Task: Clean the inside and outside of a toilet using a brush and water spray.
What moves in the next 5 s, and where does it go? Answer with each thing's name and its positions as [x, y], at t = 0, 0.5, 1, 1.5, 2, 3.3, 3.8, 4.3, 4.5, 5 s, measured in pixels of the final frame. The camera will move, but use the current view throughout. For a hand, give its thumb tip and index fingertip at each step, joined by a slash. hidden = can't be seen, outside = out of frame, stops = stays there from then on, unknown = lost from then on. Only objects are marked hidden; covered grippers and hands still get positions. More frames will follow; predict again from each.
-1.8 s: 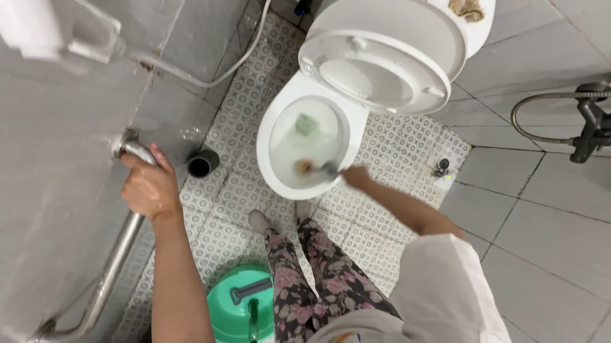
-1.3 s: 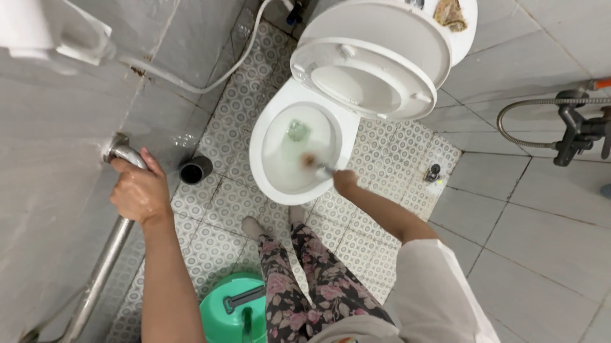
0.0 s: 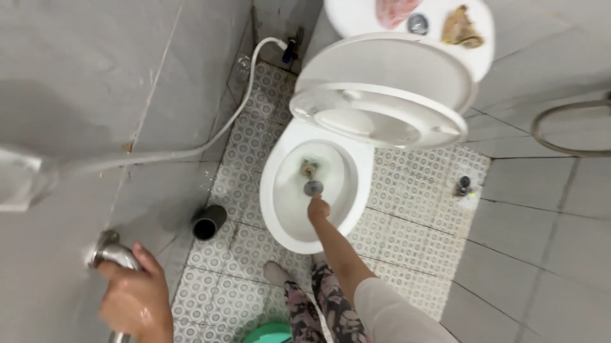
grey toilet brush with tan bristles: [313, 187] [307, 195] [297, 231] [295, 200] [299, 185] [310, 182] [304, 194] [317, 220] [310, 233] [314, 190]
left hand: [140, 252]/[117, 277] [144, 262]/[124, 287] [137, 252]/[110, 281] [136, 255]/[113, 284] [136, 255]/[113, 284] [148, 240]/[122, 266] [153, 238]/[130, 263] [148, 250]/[126, 278] [149, 245]/[126, 271] [158, 245]/[135, 271]
right hand: [313, 205]/[321, 191] [308, 202]/[301, 204] [305, 240]/[307, 240] [298, 209]/[293, 213] [295, 188]/[292, 191] [309, 191]/[316, 186] [307, 199]/[301, 203] [324, 230]/[325, 226] [320, 245]/[318, 232] [313, 197]/[317, 192]

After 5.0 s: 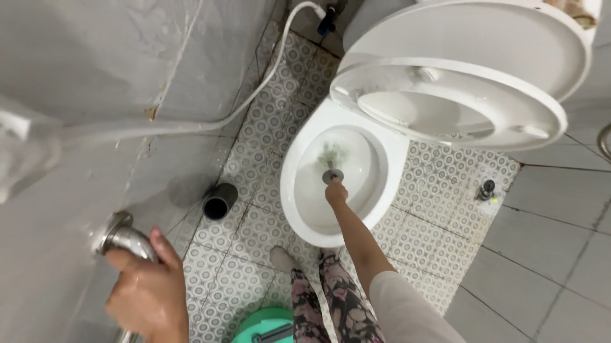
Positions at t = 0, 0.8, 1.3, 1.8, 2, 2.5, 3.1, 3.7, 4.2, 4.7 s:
grey toilet brush with tan bristles: [332, 175] [326, 196] [330, 172] [316, 192] [331, 172] [321, 176] [392, 161] [386, 166] [360, 199] [350, 187]
left hand: [157, 236]/[126, 265] [154, 239]/[126, 267] [150, 233]/[126, 262] [144, 224]/[123, 259] [145, 224]/[125, 258] [146, 227]/[126, 258] [140, 220]/[114, 248] [137, 223]/[115, 250] [140, 221]/[113, 247] [140, 224]/[117, 250]
right hand: [330, 182]/[334, 178] [324, 203]/[327, 204] [332, 176]/[323, 178] [321, 200]/[314, 204] [330, 187]/[324, 194] [328, 181]/[321, 186] [411, 177]/[402, 157] [403, 188]/[403, 180] [370, 194]/[369, 188] [355, 192]/[356, 188]

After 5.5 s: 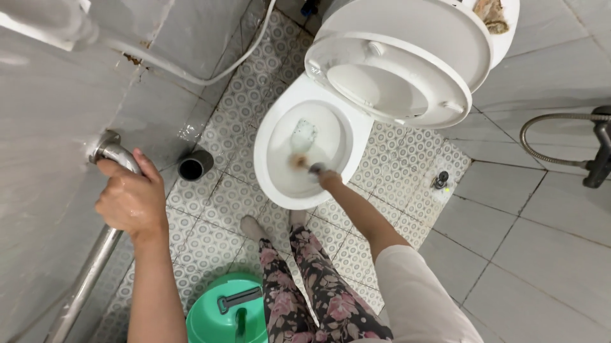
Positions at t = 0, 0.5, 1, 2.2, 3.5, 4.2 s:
grey toilet brush with tan bristles: [316, 169] [321, 167] [347, 161] [330, 176] [334, 159] [345, 159]
left hand: [137, 154]/[114, 174] [135, 154]/[113, 173] [139, 153]/[112, 169] [157, 169]/[121, 171] stops
right hand: [321, 175]/[323, 173] [325, 173]/[327, 171] [361, 178]/[352, 162] [333, 181]/[335, 178] [337, 175]/[340, 164] [353, 170]/[354, 163]

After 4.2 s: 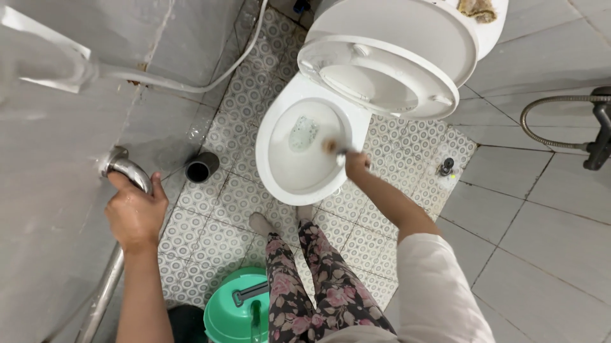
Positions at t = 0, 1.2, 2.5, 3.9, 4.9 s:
grey toilet brush with tan bristles: [345, 153] [280, 156] [276, 167] [285, 185] [288, 156]
left hand: [158, 177]/[122, 182] [150, 173]/[115, 180] [144, 173]/[113, 185] [153, 172]/[122, 181] [144, 166]/[116, 176]
right hand: [353, 165]/[353, 157] [283, 162]/[273, 163] [280, 165]/[275, 179] [285, 188]/[287, 202] [288, 157]/[286, 172]

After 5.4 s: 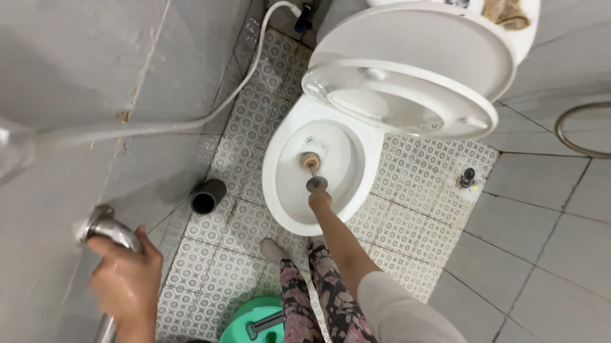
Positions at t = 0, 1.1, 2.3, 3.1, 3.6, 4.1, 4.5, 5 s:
grey toilet brush with tan bristles: [316, 183] [305, 215] [311, 169] [322, 172] [310, 158] [321, 220] [318, 183] [308, 152]
left hand: [142, 231]/[110, 253] [147, 233]/[117, 256] [156, 231]/[122, 250] [149, 230]/[115, 248] [156, 231]/[122, 248] [145, 232]/[115, 253] [152, 224]/[121, 244] [149, 218]/[119, 236]
right hand: [315, 193]/[321, 190] [305, 219]/[308, 220] [312, 167]/[309, 179] [324, 186]/[329, 177] [310, 157]/[306, 167] [322, 221]/[326, 221] [314, 187]/[319, 193] [307, 146]/[304, 157]

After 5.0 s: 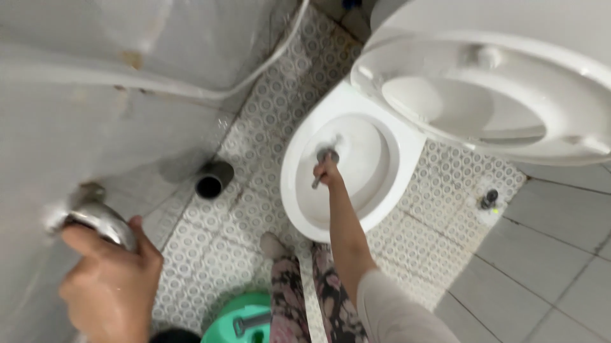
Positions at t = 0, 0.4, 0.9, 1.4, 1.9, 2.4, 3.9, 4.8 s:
grey toilet brush with tan bristles: [327, 156] [322, 208] [368, 164] [353, 181] [360, 172] [336, 166] [338, 157] [345, 164]
left hand: [130, 224]/[82, 248] [118, 228]/[70, 247] [117, 226]/[66, 241] [126, 221]/[82, 235] [122, 223]/[83, 238] [125, 223]/[75, 225] [116, 210]/[65, 231] [120, 217]/[72, 234]
right hand: [327, 150]/[322, 161] [321, 208]/[329, 223] [374, 186]/[375, 175] [359, 184]/[364, 178] [364, 188]/[366, 181] [331, 170]/[339, 169] [343, 155]/[343, 161] [354, 165]/[351, 166]

